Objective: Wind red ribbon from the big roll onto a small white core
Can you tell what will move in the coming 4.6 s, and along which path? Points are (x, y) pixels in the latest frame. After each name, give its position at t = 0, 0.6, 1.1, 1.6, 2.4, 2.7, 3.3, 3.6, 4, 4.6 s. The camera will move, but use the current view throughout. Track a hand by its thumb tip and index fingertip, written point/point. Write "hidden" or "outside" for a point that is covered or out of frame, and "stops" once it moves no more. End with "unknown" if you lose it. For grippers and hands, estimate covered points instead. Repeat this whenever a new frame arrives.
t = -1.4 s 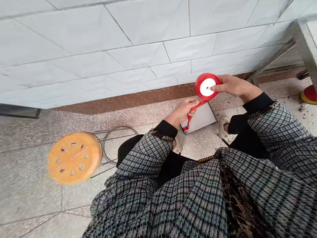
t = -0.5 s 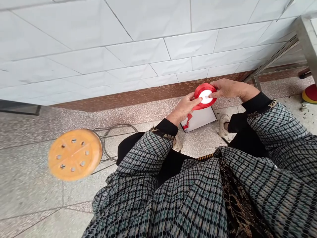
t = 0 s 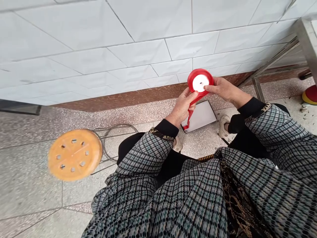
red ribbon roll with white core: (201, 83) (208, 84) (207, 95) (197, 87) (208, 86) (207, 92) (203, 91) (199, 85) (209, 86) (208, 93)
left hand: (199, 91)/(198, 91) (200, 101)/(195, 102) (202, 103)/(201, 96) (196, 89)/(194, 92) (199, 100)/(198, 100) (199, 103)/(198, 101) (200, 93)/(197, 94) (197, 89)/(194, 92) (199, 100)/(199, 100) (202, 103)/(199, 104)
right hand: (201, 88)/(199, 84) (209, 89)/(207, 87) (210, 99)/(209, 95) (199, 90)/(197, 88) (209, 88)/(208, 86) (209, 94)/(206, 91) (203, 93)/(201, 90) (198, 89)/(198, 89) (210, 89)/(208, 87) (210, 97)/(209, 94)

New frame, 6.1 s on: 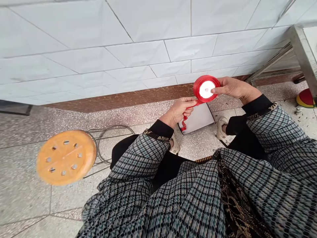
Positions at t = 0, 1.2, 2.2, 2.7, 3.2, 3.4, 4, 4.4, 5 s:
red ribbon roll with white core: (207, 89) (198, 93) (205, 91) (204, 100) (196, 88) (195, 87) (207, 85) (206, 92) (200, 91)
left hand: (198, 102)/(197, 103) (196, 94)/(191, 97) (195, 102)/(192, 99) (200, 106)/(201, 97) (194, 90)/(191, 91) (194, 89)/(190, 90) (197, 96)/(191, 103) (195, 103)/(197, 95) (197, 93)/(195, 94)
right hand: (207, 92)/(207, 91) (200, 95)/(199, 94) (207, 94)/(207, 92) (208, 102)/(205, 99) (197, 92)/(197, 91) (195, 89)/(195, 89) (206, 87)/(208, 88) (206, 94)/(207, 94) (200, 93)/(201, 92)

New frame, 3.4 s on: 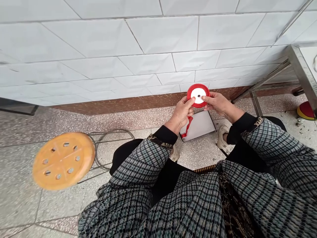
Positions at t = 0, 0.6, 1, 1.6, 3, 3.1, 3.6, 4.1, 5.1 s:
red ribbon roll with white core: (199, 96) (210, 95) (209, 101) (203, 100) (209, 106) (206, 104) (209, 88) (209, 103) (203, 91)
left hand: (197, 98)/(194, 98) (200, 105)/(194, 111) (198, 111)/(200, 104) (200, 102)/(198, 103) (205, 110)/(205, 106) (203, 105)/(202, 104) (201, 103)/(200, 103) (199, 113)/(200, 107) (198, 99)/(196, 101)
right hand: (198, 98)/(199, 98) (209, 96)/(211, 98) (209, 103)/(210, 103) (203, 102)/(204, 101) (211, 109)/(210, 105) (208, 106)/(207, 103) (206, 92)/(209, 94) (210, 106)/(210, 104) (202, 96)/(204, 95)

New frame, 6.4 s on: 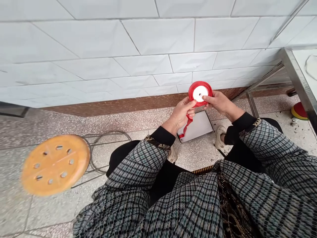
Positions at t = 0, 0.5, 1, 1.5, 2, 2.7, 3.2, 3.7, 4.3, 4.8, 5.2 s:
red ribbon roll with white core: (200, 94) (206, 100) (203, 106) (202, 95) (207, 105) (201, 102) (203, 93) (205, 105) (201, 95) (207, 103) (202, 102)
left hand: (198, 102)/(195, 102) (195, 110)/(197, 103) (201, 107)/(198, 108) (200, 105)/(197, 104) (203, 113)/(202, 109) (199, 104)/(197, 107) (197, 105)/(197, 104) (200, 115)/(202, 107) (199, 104)/(197, 103) (200, 113)/(203, 103) (201, 105)/(197, 106)
right hand: (199, 99)/(200, 98) (207, 104)/(206, 101) (204, 109)/(203, 106) (201, 99)/(200, 98) (209, 108)/(206, 104) (201, 105)/(201, 103) (203, 97)/(203, 96) (206, 109)/(204, 105) (199, 99)/(200, 98) (207, 107)/(205, 104) (202, 105)/(201, 102)

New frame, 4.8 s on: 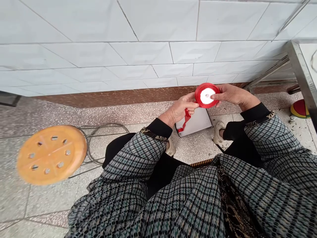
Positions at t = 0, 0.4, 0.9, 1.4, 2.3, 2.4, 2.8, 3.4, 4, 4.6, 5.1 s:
red ribbon roll with white core: (208, 96) (203, 94) (209, 84) (208, 98) (210, 82) (210, 85) (208, 95) (204, 96) (209, 77) (210, 94) (203, 85)
left hand: (201, 106)/(203, 95) (201, 98)/(198, 99) (202, 101)/(200, 102) (202, 106)/(202, 100) (201, 100)/(198, 101) (200, 102)/(195, 104) (196, 107)/(200, 97) (201, 98)/(199, 97) (201, 92)/(202, 89) (205, 100)/(203, 98) (200, 88)/(194, 95)
right hand: (208, 100)/(206, 96) (202, 98)/(201, 95) (207, 87)/(206, 87) (209, 101)/(207, 98) (208, 86)/(209, 88) (209, 89)/(210, 88) (209, 99)/(206, 95) (205, 99)/(203, 96) (208, 81)/(208, 83) (211, 98)/(211, 90) (202, 88)/(203, 88)

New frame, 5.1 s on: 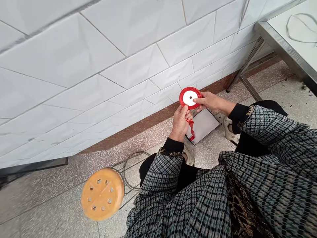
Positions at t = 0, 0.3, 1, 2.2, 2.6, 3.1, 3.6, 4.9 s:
red ribbon roll with white core: (190, 98) (197, 98) (197, 102) (196, 99) (198, 103) (198, 104) (188, 99) (195, 100)
left hand: (188, 103)/(186, 109) (195, 112)/(193, 110) (194, 117)/(193, 110) (194, 113)/(193, 110) (196, 111)/(193, 109) (196, 110)/(195, 110) (187, 102)/(186, 111) (195, 118)/(196, 111)
right hand: (190, 100)/(192, 99) (198, 102)/(198, 99) (199, 106)/(197, 103) (197, 102)/(197, 100) (201, 108)/(198, 103) (201, 109)/(199, 103) (190, 101)/(192, 102) (197, 104)/(197, 102)

